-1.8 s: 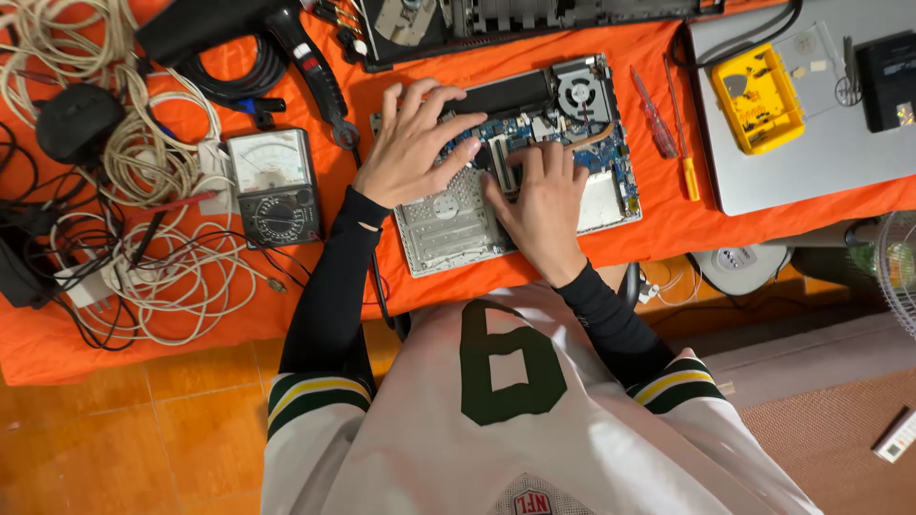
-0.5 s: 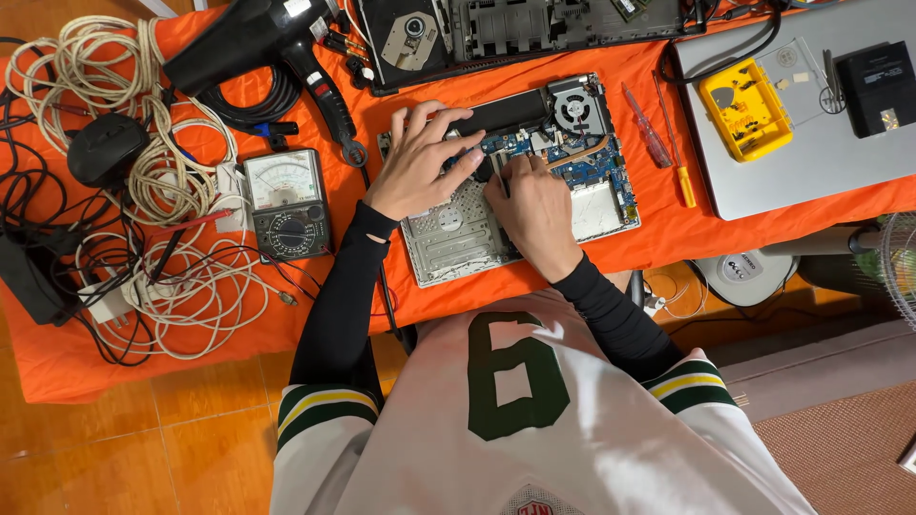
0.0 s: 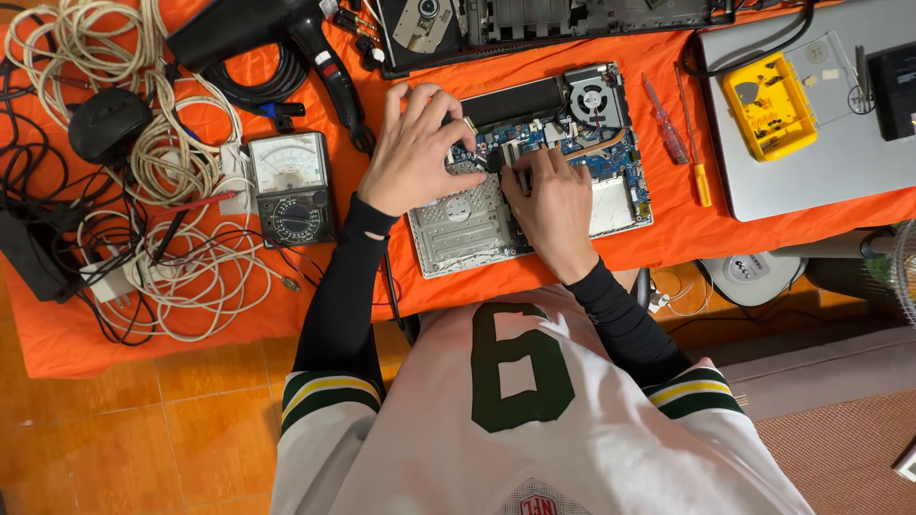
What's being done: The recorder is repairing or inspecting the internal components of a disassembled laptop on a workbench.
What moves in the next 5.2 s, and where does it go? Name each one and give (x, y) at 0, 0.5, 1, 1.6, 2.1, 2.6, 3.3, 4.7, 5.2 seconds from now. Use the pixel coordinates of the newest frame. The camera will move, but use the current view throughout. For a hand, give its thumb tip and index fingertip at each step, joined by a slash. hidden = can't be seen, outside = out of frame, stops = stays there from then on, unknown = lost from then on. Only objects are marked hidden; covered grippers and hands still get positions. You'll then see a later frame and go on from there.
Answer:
left hand: (480, 179)/(459, 153) (487, 180)/(466, 166) (489, 167)/(473, 163) (489, 166)/(477, 164) (482, 167)/(472, 167) (477, 167)/(466, 167) (480, 168)/(468, 166) (480, 165)/(464, 148) (483, 160)/(462, 146)
right hand: (507, 170)/(523, 171) (512, 168)/(534, 149) (487, 143)/(485, 121) (494, 134)/(493, 118) (492, 139)/(492, 124) (498, 131)/(491, 129) (495, 135)/(491, 131) (500, 160)/(490, 152) (503, 166)/(491, 160)

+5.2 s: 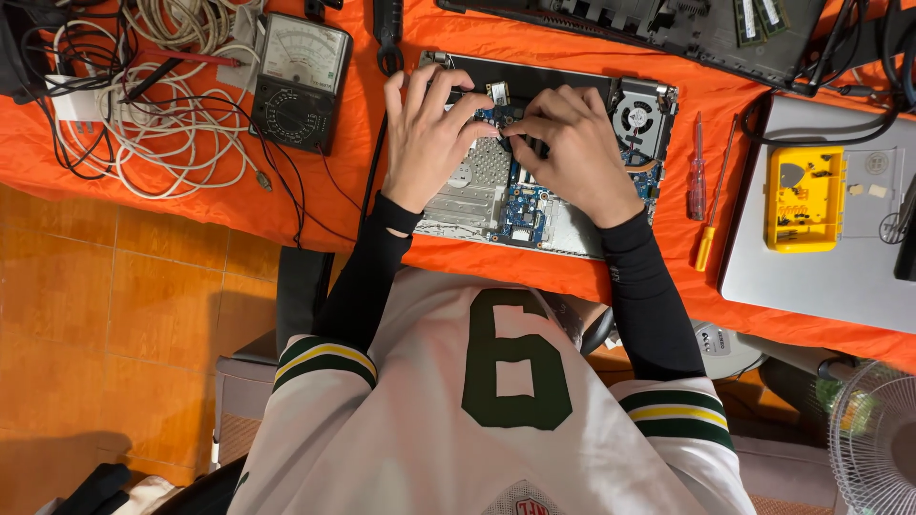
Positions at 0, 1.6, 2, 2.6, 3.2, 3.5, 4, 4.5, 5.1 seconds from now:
left hand: (498, 131)/(483, 106) outside/(313, 7) outside (498, 104)/(499, 84) (498, 147)/(505, 114) (497, 150)/(515, 109) (494, 152)/(510, 129) (493, 162)/(504, 133) (495, 156)/(498, 130)
right hand: (516, 146)/(507, 134) (500, 154)/(524, 125) (509, 154)/(538, 99) (717, 111)/(712, 98) (678, 130)/(692, 97) (667, 141)/(687, 96) (660, 143)/(672, 108) (541, 170)/(553, 120) (518, 185)/(533, 122)

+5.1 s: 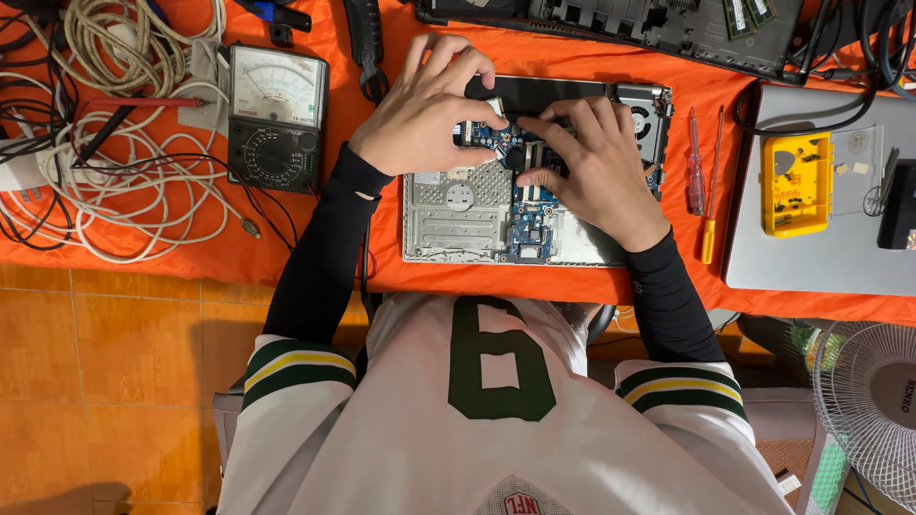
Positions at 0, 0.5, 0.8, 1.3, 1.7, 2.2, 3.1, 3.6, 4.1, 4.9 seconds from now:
small wireless card with white label: (495, 107) (495, 107) (495, 107) (495, 107) (495, 107) (495, 107) (489, 95) (484, 102) (485, 119) (467, 124)
left hand: (489, 158)/(490, 131) (489, 156)/(491, 132) (487, 157)/(491, 131) (448, 111)/(464, 102) (460, 117)/(454, 115) (456, 120)/(449, 116) (450, 104)/(444, 97) (455, 95)/(458, 94) (481, 156)/(484, 112) (465, 147)/(470, 112)
right hand: (516, 187)/(526, 121) (520, 188)/(507, 157) (523, 188)/(499, 160) (534, 183)/(505, 160) (529, 188)/(510, 163) (531, 190)/(511, 167) (532, 191)/(515, 170) (532, 195)/(514, 173) (683, 135)/(700, 99) (663, 144)/(677, 102)

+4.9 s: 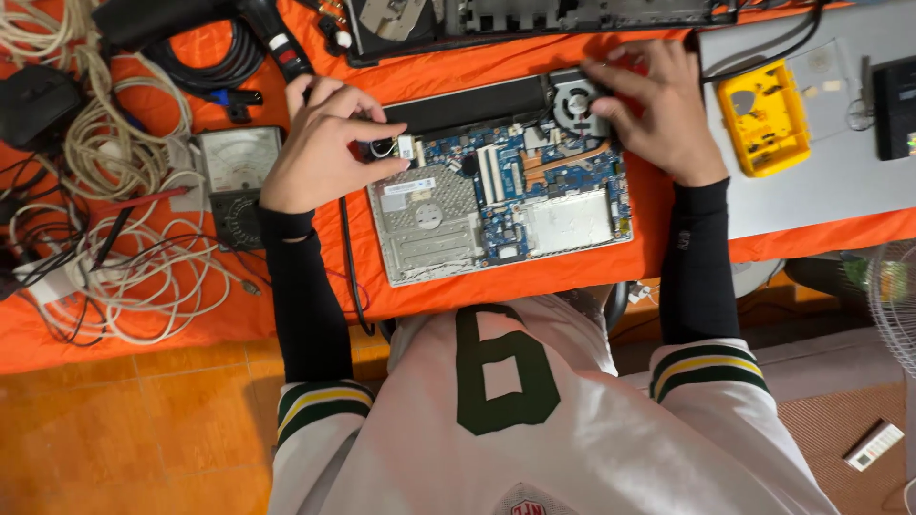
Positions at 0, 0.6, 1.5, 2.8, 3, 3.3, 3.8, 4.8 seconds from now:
left hand: (403, 168)/(398, 136) (400, 173)/(389, 145) (399, 183)/(388, 154) stops
right hand: (592, 115)/(593, 73) (598, 101)/(604, 64) (602, 89)/(611, 51) (597, 94)/(603, 59) (596, 93)/(603, 58) (597, 93)/(603, 59) (598, 92)/(602, 61) (595, 101)/(594, 78)

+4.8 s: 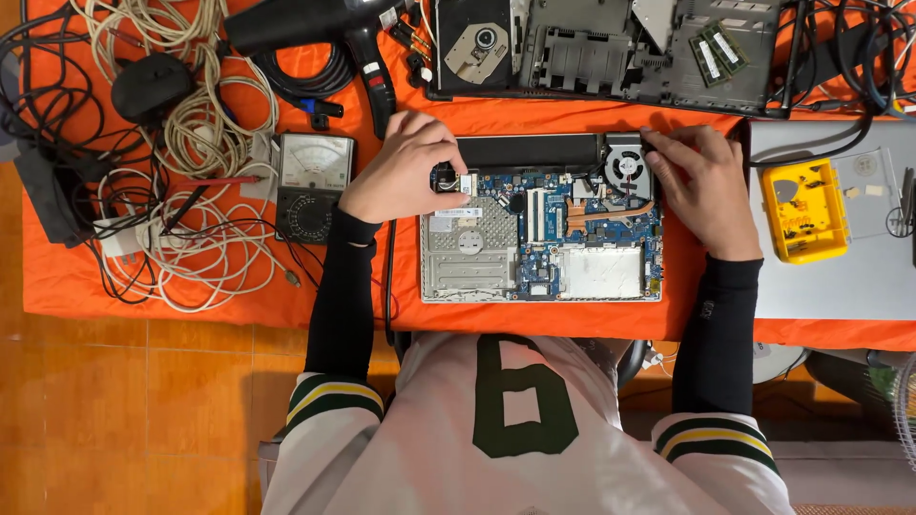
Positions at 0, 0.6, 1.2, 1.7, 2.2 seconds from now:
small wireless card with white label: (467, 185) (464, 181) (456, 176) (449, 165) (441, 168)
left hand: (464, 203)/(453, 180) (463, 201)/(454, 177) (458, 182)/(449, 175) (461, 172)/(455, 160) (456, 176)/(447, 164)
right hand: (649, 159)/(650, 139) (653, 152)/(652, 125) (660, 147)/(665, 115) (737, 222)/(744, 210) (710, 257)/(735, 252)

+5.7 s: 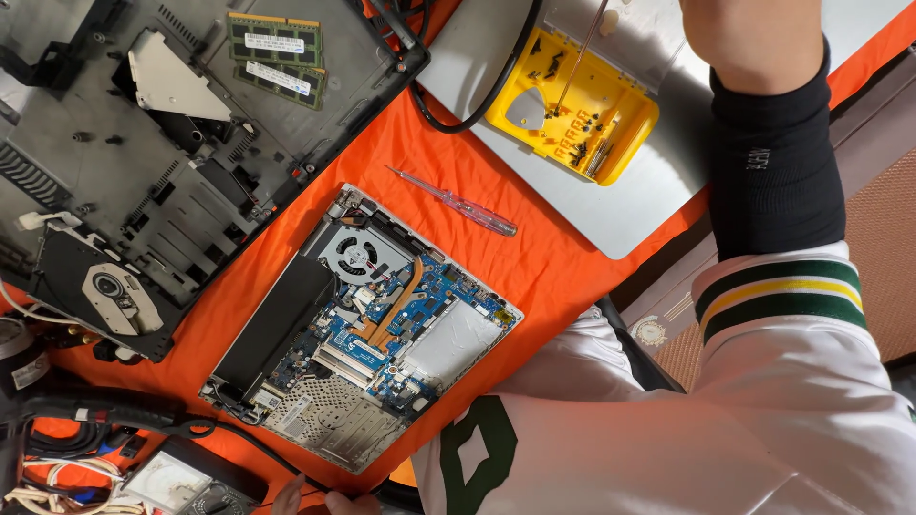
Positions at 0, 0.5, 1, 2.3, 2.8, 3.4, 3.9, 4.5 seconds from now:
yellow-handled screwdriver: (590, 31) (601, 37) (612, 43) hidden hidden outside (525, 145) (257, 424)
left hand: (357, 481)/(335, 468) (342, 497)/(308, 494) (333, 507)/(306, 499) (342, 488)/(316, 488) (336, 487)/(311, 481) outside (145, 450)/(135, 442) (197, 397)/(182, 380)

